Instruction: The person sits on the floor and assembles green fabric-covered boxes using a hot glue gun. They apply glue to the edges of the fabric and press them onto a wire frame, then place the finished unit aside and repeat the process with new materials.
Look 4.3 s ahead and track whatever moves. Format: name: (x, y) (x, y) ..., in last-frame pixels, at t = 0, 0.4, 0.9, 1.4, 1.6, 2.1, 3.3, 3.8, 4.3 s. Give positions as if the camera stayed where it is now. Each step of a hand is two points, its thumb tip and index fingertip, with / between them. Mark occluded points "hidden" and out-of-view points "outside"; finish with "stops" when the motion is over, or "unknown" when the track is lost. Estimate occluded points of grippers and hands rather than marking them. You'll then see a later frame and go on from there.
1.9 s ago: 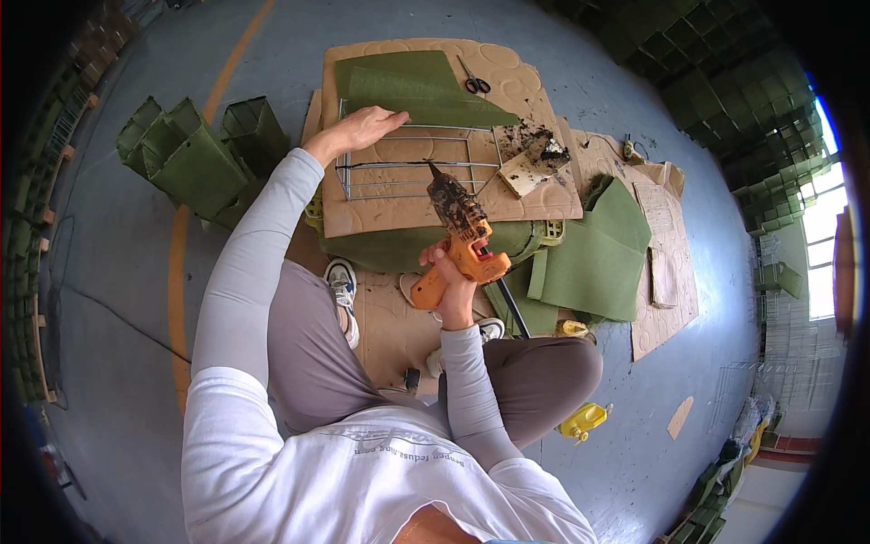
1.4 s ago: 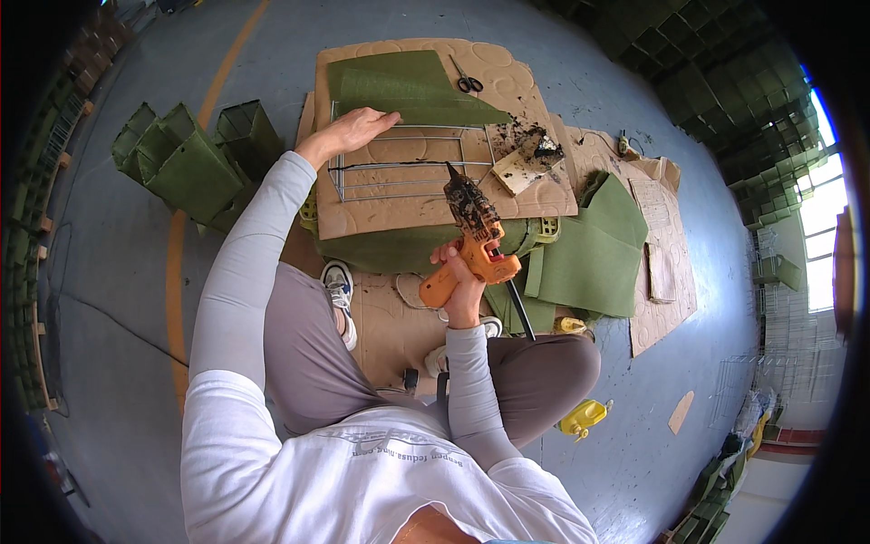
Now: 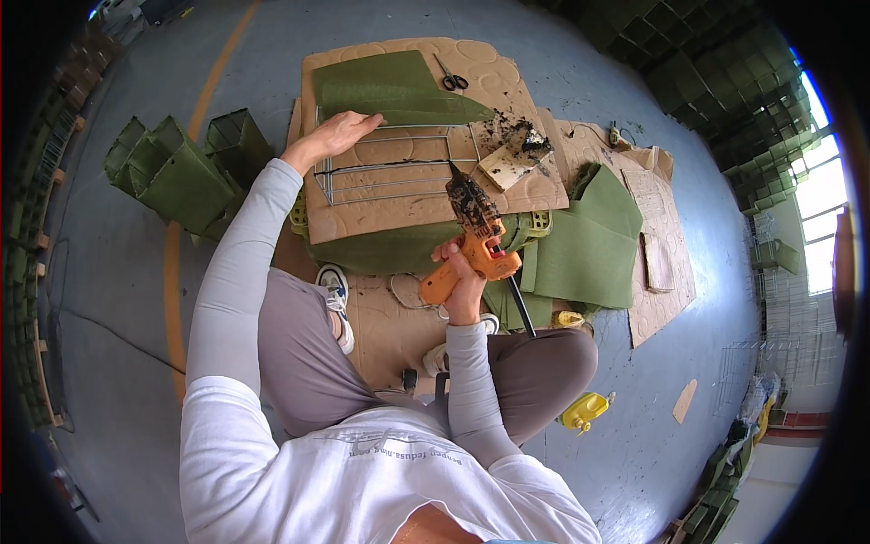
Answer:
orange hot glue gun: (478, 238) (487, 238) (500, 238) (503, 238) (499, 237) (492, 237) (479, 239) (456, 238) (372, 232)
left hand: (381, 117)/(357, 137) (381, 117)/(366, 136) (383, 119)/(372, 133) (381, 117)/(377, 126) (380, 116)/(374, 129) (380, 114)/(375, 128) (380, 117)/(372, 125) (382, 112)/(365, 136) (387, 117)/(375, 131)
right hand: (450, 247)/(455, 241) (460, 244)/(465, 240) (472, 243)/(476, 238) (473, 244)/(480, 240) (469, 244)/(478, 240) (465, 243)/(469, 240) (452, 247)/(457, 240) (428, 252)/(435, 242) (350, 259)/(355, 250)

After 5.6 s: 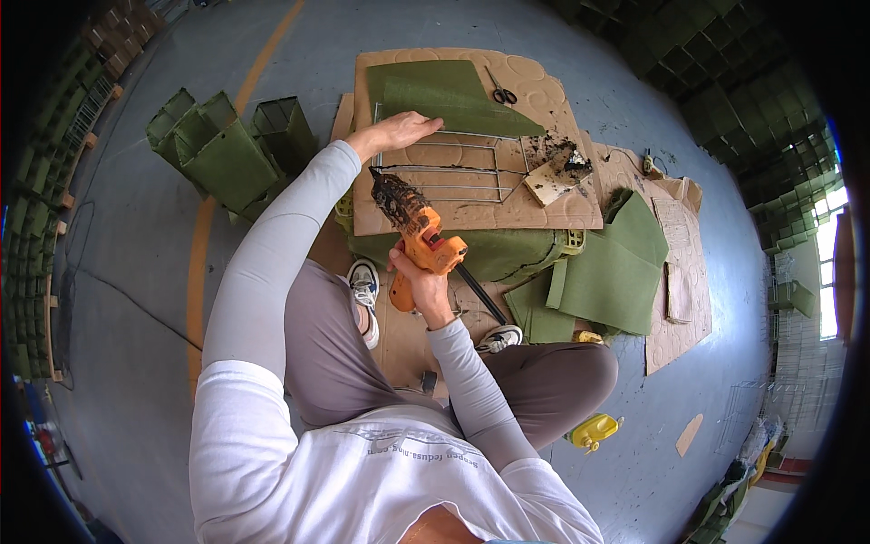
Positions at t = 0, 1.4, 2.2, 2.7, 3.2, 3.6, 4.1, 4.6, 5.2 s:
orange hot glue gun: (417, 230) (422, 232) (452, 238) (463, 238) (467, 240) (484, 246) (563, 224) (567, 198) (560, 205)
left hand: (443, 119)/(412, 140) (445, 121)/(415, 142) (440, 119)/(415, 140) (440, 119)/(410, 139) (440, 120)/(412, 139) (439, 120)/(419, 137) (441, 121)/(431, 127) (435, 125)/(430, 126) (388, 115)/(400, 107)
right hand: (394, 253)/(400, 246) (399, 253)/(403, 250) (423, 256)/(430, 249) (432, 254)/(439, 248) (439, 254)/(443, 250) (457, 259)/(461, 252) (563, 219)/(556, 216) (569, 197)/(575, 219) (523, 106)/(518, 109)

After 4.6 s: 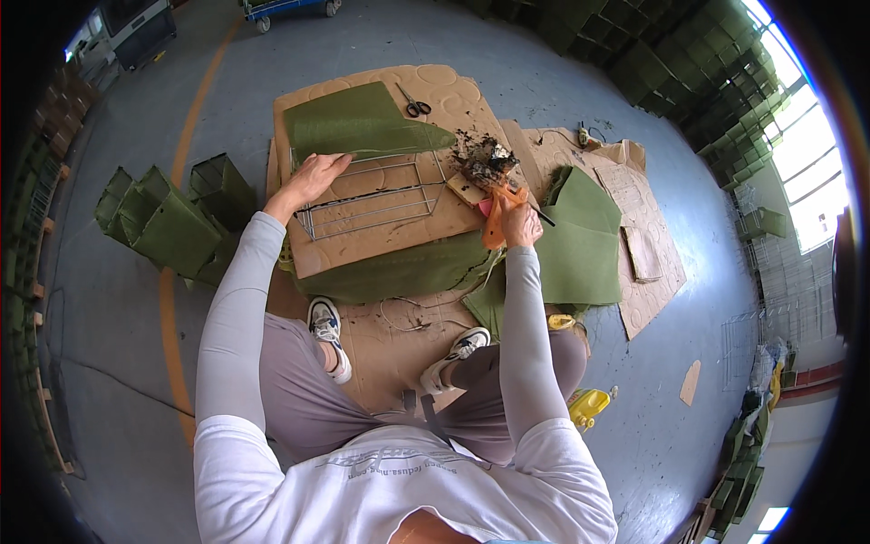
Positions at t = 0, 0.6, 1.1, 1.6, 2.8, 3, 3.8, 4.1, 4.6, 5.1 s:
orange hot glue gun: (500, 193) (498, 204) (496, 215) stops
green mesh fabric sheet: (371, 136) (368, 133) (365, 135) (364, 146) (366, 169) stops
left hand: (350, 156)/(349, 156) (304, 157)/(314, 147) (291, 170)/(297, 160) (291, 198)/(295, 189) (290, 231)/(296, 222) stops
right hand: (503, 191)/(514, 211) (434, 115)/(430, 119) (430, 115)/(429, 122) (435, 119)/(445, 129) (441, 130)/(449, 145) (443, 129)/(451, 145) (463, 133)/(463, 161) (457, 175)/(464, 184) stops

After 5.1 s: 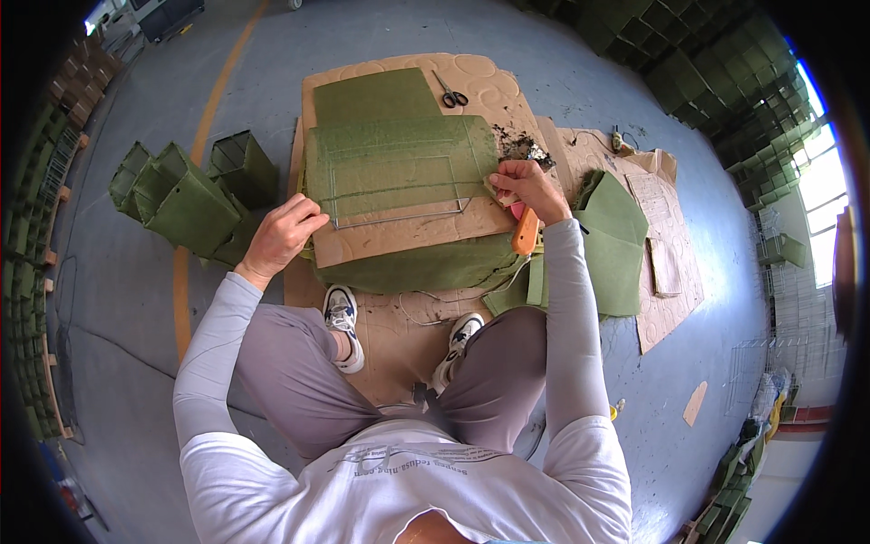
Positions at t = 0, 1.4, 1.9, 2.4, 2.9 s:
left hand: (313, 225)/(323, 218) (313, 193)/(299, 168) (312, 183)/(299, 158) (321, 200)/(303, 168) (316, 210)/(304, 171)
right hand: (491, 177)/(497, 187) (492, 179)/(496, 184) (491, 179)/(496, 186) (488, 189)/(497, 195) (486, 194)/(496, 200)

